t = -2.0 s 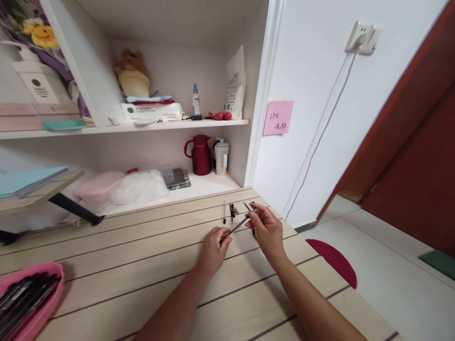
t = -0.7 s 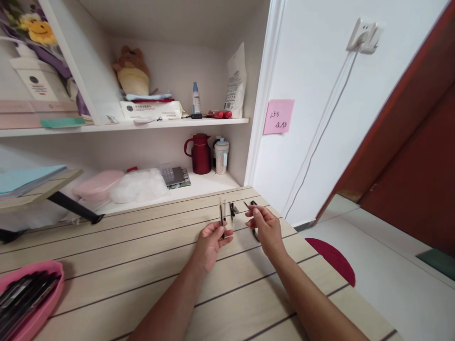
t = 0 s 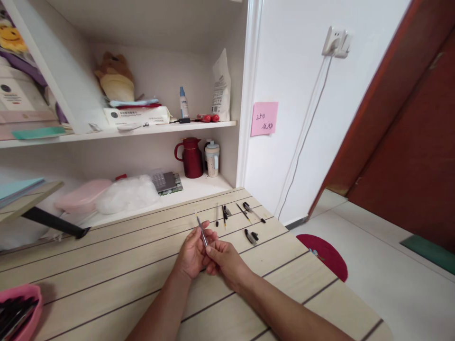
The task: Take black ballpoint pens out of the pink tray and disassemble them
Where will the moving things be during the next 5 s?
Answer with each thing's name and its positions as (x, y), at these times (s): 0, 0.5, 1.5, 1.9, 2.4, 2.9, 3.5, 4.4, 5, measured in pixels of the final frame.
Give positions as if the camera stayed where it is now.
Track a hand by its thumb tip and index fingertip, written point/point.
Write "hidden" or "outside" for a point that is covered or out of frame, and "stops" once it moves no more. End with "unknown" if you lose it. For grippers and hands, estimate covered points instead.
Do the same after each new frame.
clear ballpoint pen barrel: (203, 233) (203, 235) (202, 232) (204, 234) (204, 234) (206, 236) (198, 241) (195, 250) (195, 248)
left hand: (202, 229)/(205, 223) (202, 230)/(204, 225) (204, 231)/(204, 227) (206, 231)/(206, 229) (206, 232)/(206, 229) (206, 232)/(208, 229) (191, 227)/(192, 222) (186, 229)/(187, 227) (186, 228)/(186, 228)
right hand: (206, 246)/(208, 256) (207, 246)/(206, 257) (205, 248)/(207, 258) (204, 253)/(214, 261) (206, 252)/(210, 260) (208, 246)/(204, 260) (203, 256)/(205, 267) (198, 264)/(201, 277) unknown

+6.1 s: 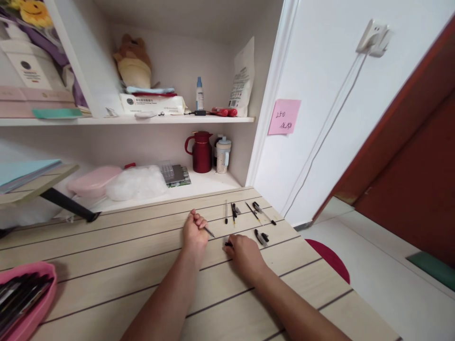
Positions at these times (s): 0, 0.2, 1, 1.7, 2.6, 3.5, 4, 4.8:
clear ballpoint pen barrel: (204, 226) (207, 230) (211, 231) stops
left hand: (195, 213)/(194, 212) (198, 215)/(198, 215) (203, 217)/(204, 214) stops
right hand: (228, 248)/(231, 251) (230, 248)/(233, 247) (272, 236)/(267, 237) (265, 224)/(260, 221) (223, 241)/(226, 240) (223, 239)/(226, 237) (224, 240)/(225, 236) (223, 239)/(226, 246)

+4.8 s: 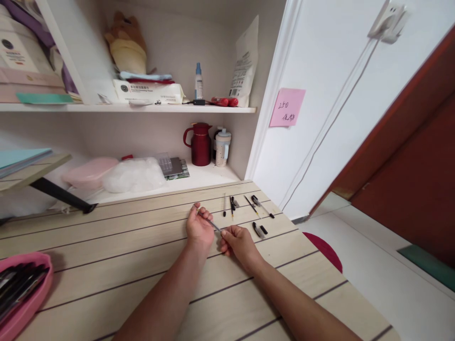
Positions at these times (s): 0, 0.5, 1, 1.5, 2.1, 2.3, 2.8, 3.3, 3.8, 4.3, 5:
clear ballpoint pen barrel: (210, 222) (211, 217) (210, 216) (215, 214) (204, 211) (211, 213) (217, 213) (205, 209) (217, 213) (218, 214) (221, 216)
silver pen tip cone: hidden hidden hidden (229, 227) (236, 233) stops
black ink refill: hidden hidden hidden hidden (215, 218) (221, 222) (227, 221) (252, 210) (253, 211) (252, 213) (248, 217)
left hand: (197, 207)/(199, 207) (207, 208)/(207, 202) (205, 208)/(205, 202) (214, 210)/(215, 208) (204, 207)/(204, 205) (211, 209)/(210, 206) (215, 208)/(215, 205) (211, 207)/(211, 206) (221, 210)/(221, 211) (221, 210)/(221, 211) (224, 212)/(226, 215)
right hand: (220, 231)/(223, 239) (223, 228)/(224, 235) (222, 230)/(227, 236) (226, 226)/(231, 233) (238, 235)/(239, 237) (240, 235)/(240, 236) (237, 232)/(232, 227) (243, 218)/(245, 217) (244, 214)/(243, 212) (243, 216)/(241, 215) (237, 219)/(234, 216)

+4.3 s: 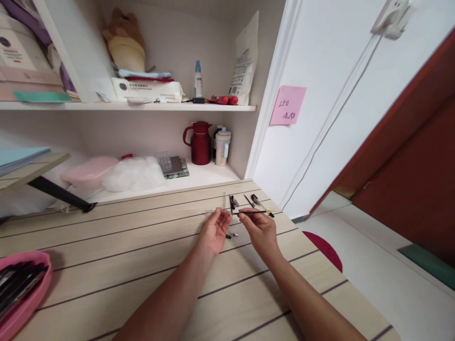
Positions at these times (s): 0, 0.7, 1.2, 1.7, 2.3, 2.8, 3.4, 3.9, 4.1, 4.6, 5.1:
clear ballpoint pen barrel: (217, 213) (220, 215) (213, 213) (201, 206) (212, 208) (213, 209) (225, 219) (237, 233) (238, 233) stops
silver pen tip cone: (235, 234) (235, 234) (235, 234) (235, 234) (234, 233) (237, 219) (241, 216) (247, 214) stops
black ink refill: (251, 212) (247, 216) (233, 215) hidden hidden hidden hidden hidden hidden hidden hidden
left hand: (220, 210)/(221, 210) (224, 211)/(225, 214) (216, 210)/(217, 213) (201, 204)/(204, 205) (214, 204)/(216, 207) (218, 207)/(217, 207) (233, 219)/(232, 221) (244, 240)/(243, 242) (244, 243)/(243, 247) (245, 246)/(243, 250) (243, 241)/(237, 247)
right hand: (242, 215)/(240, 214) (236, 219)/(234, 215) (243, 214)/(241, 208) (250, 213)/(247, 205) (239, 233)/(237, 236) (236, 221)/(236, 220) (239, 217)/(239, 215) (249, 212)/(249, 210) (249, 214)/(249, 210) (247, 213)/(242, 212) (246, 212)/(250, 220)

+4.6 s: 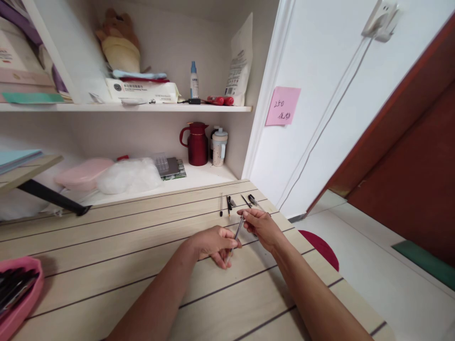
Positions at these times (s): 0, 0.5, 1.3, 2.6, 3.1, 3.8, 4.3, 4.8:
right hand: (243, 213)/(239, 213) (243, 212)/(246, 220) (246, 212)/(241, 214) (247, 211)/(243, 211) (244, 211)/(249, 218) (250, 208)/(245, 210) (248, 209)/(247, 212) (249, 208)/(247, 213)

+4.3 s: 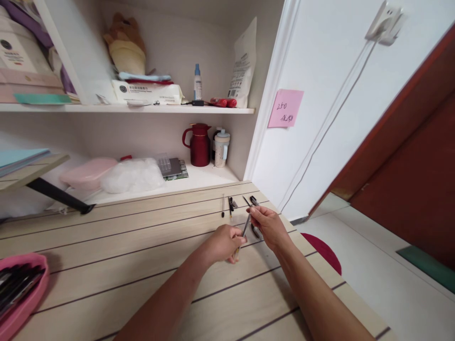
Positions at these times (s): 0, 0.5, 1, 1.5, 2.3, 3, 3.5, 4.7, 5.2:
left hand: (245, 242)/(243, 249) (245, 243)/(242, 250) (250, 242)/(244, 249) (253, 245)/(250, 251) (254, 245)/(255, 251) (254, 245)/(253, 251) (255, 244)/(253, 250) (253, 245)/(249, 251) (251, 243)/(246, 250)

